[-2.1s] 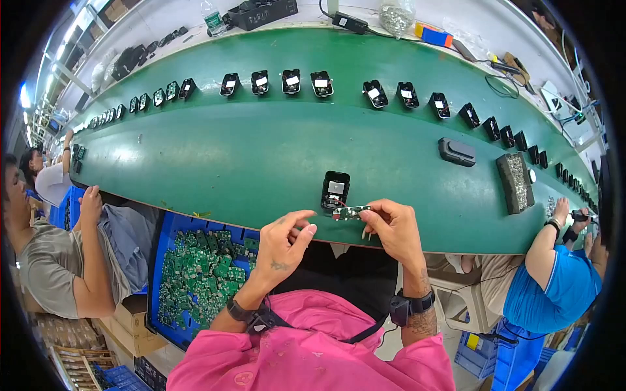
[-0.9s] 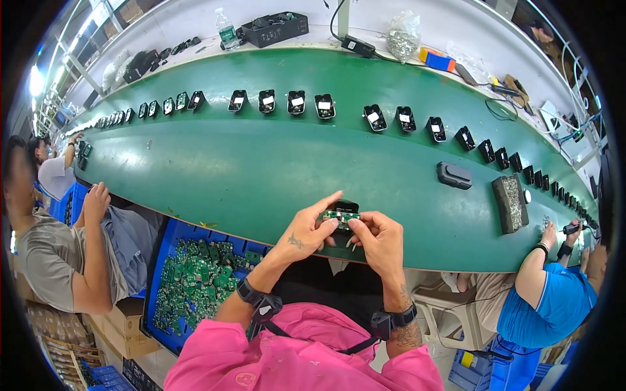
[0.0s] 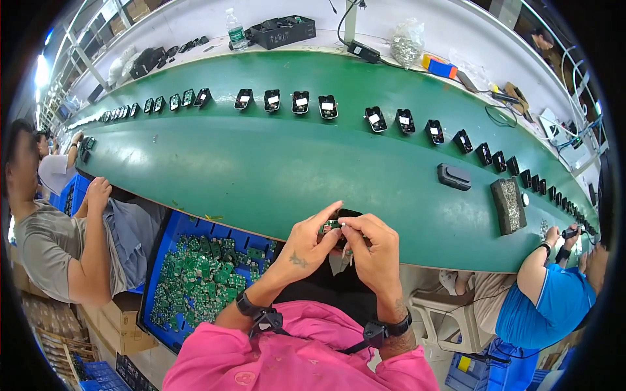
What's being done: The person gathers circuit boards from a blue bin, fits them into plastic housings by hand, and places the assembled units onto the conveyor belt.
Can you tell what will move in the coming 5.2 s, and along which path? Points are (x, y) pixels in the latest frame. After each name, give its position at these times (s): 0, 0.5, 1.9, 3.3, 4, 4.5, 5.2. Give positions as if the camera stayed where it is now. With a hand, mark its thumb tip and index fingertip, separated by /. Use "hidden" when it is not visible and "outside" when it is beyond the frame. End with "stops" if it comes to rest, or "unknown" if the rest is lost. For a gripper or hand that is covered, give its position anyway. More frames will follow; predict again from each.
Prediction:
black plastic housing: (347, 217) (342, 209) (349, 221) (369, 227) (376, 237) stops
green circuit board: (333, 226) (344, 227) (347, 226) (367, 250) (373, 246) (378, 244) (375, 240)
left hand: (334, 232)/(339, 205) (337, 231)/(323, 194) (345, 237)/(345, 204) (363, 245)/(369, 208) (360, 245)/(376, 214) (368, 248)/(381, 216) (368, 240)/(374, 220)
right hand: (347, 229)/(344, 223) (357, 237)/(359, 235) (365, 231)/(368, 234) (384, 239)/(379, 255) (385, 239)/(387, 246) (390, 237)/(392, 245) (389, 236)/(391, 234)

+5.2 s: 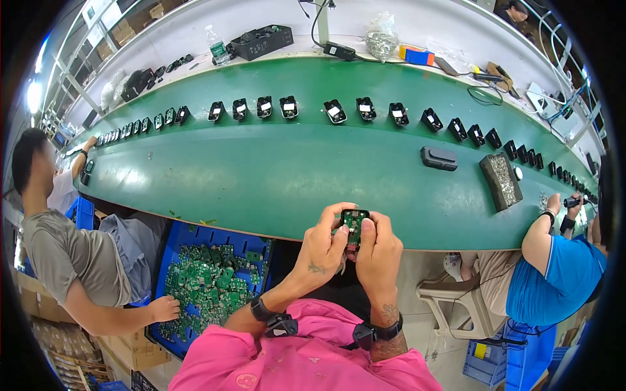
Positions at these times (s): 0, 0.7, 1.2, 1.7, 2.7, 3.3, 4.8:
black plastic housing: (354, 227) (324, 207) (226, 157) (201, 117) (184, 119) stops
green circuit board: (354, 227) (324, 205) (226, 157) (201, 117) (184, 118) stops
bunch of green circuit boards: hidden hidden hidden hidden (243, 296) (231, 296) (284, 168)
left hand: (345, 227)/(349, 207) (311, 210)/(313, 191) (218, 159)/(229, 160) (195, 116)/(195, 121) (221, 318)/(211, 314) (239, 293)/(217, 294) (311, 190)/(295, 151)
right hand: (366, 221)/(369, 219) (325, 202)/(327, 183) (284, 216)/(287, 205) (286, 218)/(290, 212) (240, 274)/(250, 277) (229, 287)/(232, 286) (324, 176)/(298, 161)

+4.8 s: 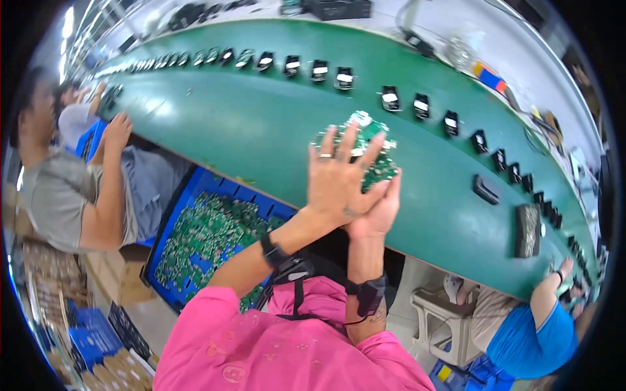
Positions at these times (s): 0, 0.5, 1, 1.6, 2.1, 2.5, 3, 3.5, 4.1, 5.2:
bunch of green circuit boards: (360, 152) (450, 191) stops
black plastic housing: (319, 70) (319, 70) (319, 70) (339, 115) (369, 192) (369, 192) (369, 192) (372, 194) (375, 203) (393, 194)
green circuit board: hidden hidden hidden (411, 216) (419, 217) (386, 235) (367, 190) (370, 197) (366, 201) (385, 209)
left hand: (378, 183)/(378, 138) (456, 217)/(467, 184) (357, 96)/(355, 72) (336, 131)/(336, 102) (375, 227)/(375, 187) (373, 240)/(376, 238) (333, 209)/(338, 206) (362, 202)/(369, 178) (368, 207)/(377, 185) (376, 213)/(380, 180)
right hand: (394, 172)/(371, 147) (479, 221)/(479, 213) (466, 234)/(486, 234) (423, 237)/(432, 222) (421, 222)/(424, 216) (402, 233)/(401, 231) (378, 194)/(380, 203) (383, 200)/(385, 208) (377, 207)/(378, 198) (390, 220)/(393, 222)

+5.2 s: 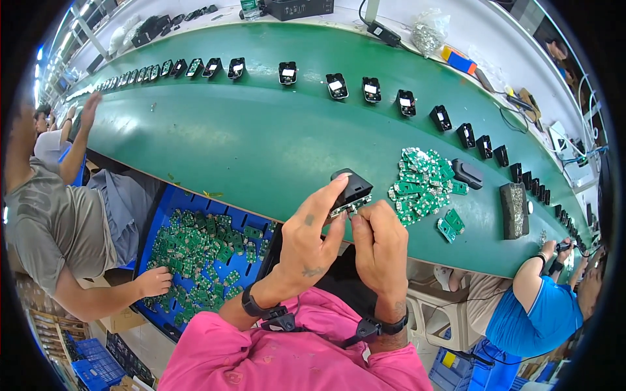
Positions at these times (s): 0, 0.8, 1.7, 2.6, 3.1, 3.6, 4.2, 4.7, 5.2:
black plastic housing: (351, 190) (361, 200) (360, 216) (374, 227) (372, 226) (370, 226) (316, 174) (243, 62) (240, 61)
green circuit board: (350, 206) (362, 216) (354, 219) (374, 237) (372, 228) (369, 223) (317, 173) (243, 61) (240, 61)
black plastic housing: (236, 68) (236, 68) (236, 68) (236, 68) (236, 68) (236, 68) (236, 68) (236, 68) (226, 59)
left hand: (342, 212)/(340, 176) (344, 224)/(360, 190) (355, 232)/(354, 190) (354, 234)/(368, 198) (357, 237)/(367, 203) (355, 226)/(361, 201) (310, 172)/(314, 153) (245, 67)/(242, 71) (233, 82)/(229, 57)
right hand: (357, 218)/(361, 219) (362, 225)/(365, 224) (369, 222)/(372, 224) (381, 236)/(379, 244) (376, 227)/(380, 241) (371, 220)/(374, 206) (336, 191)/(342, 176) (321, 210)/(325, 205) (323, 214)/(327, 209)

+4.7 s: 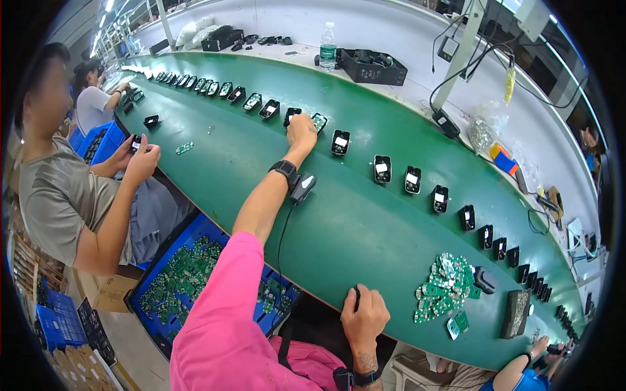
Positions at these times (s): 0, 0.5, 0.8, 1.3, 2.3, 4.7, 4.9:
black plastic housing: (291, 116) (297, 119) (266, 111) (383, 288) (392, 288) (409, 313) (409, 314)
green circuit board: (462, 321) (462, 321) (462, 321) (460, 323) (398, 316) (400, 328) (400, 327)
left hand: (313, 121)/(308, 124) (297, 132)/(299, 104) (276, 127)/(266, 108) (374, 304)/(392, 268) (359, 313)/(365, 305) (390, 322)/(411, 305) (389, 325)/(410, 304)
right hand: (355, 292)/(360, 288) (356, 296)/(361, 292) (379, 308)/(383, 307) (458, 327)/(467, 325) (406, 320)/(409, 319) (399, 332)/(402, 329) (403, 331)/(404, 330)

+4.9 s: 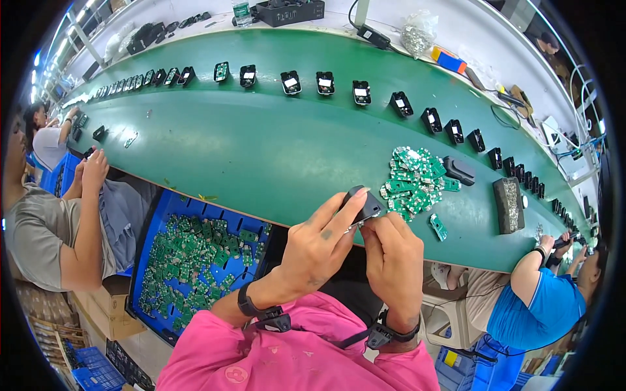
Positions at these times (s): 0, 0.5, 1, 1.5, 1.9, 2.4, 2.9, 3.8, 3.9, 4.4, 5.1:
black plastic housing: (364, 204) (367, 207) (366, 210) (360, 219) (356, 222) (371, 227) (368, 232) (354, 213) (350, 207) (249, 91) (252, 77)
green circuit board: (360, 223) (362, 227) (360, 230) (359, 233) (352, 231) (369, 240) (366, 238) (354, 212) (350, 206) (249, 91) (252, 77)
left hand: (351, 227)/(359, 192) (348, 228)/(366, 196) (348, 233)/(371, 204) (353, 243)/(354, 198) (355, 246)/(358, 205) (356, 241)/(366, 205) (349, 245)/(367, 209) (348, 227)/(350, 199) (346, 221)/(348, 194) (245, 94)/(244, 80) (241, 88)/(229, 66)
right hand: (368, 230)/(369, 228) (370, 235)/(370, 231) (367, 234)/(369, 233) (376, 231)/(377, 233) (361, 240)/(359, 237) (373, 239)/(372, 250) (371, 231)/(373, 239) (362, 218)/(364, 201) (358, 213)/(361, 197) (334, 209)/(340, 203) (333, 216)/(335, 214)

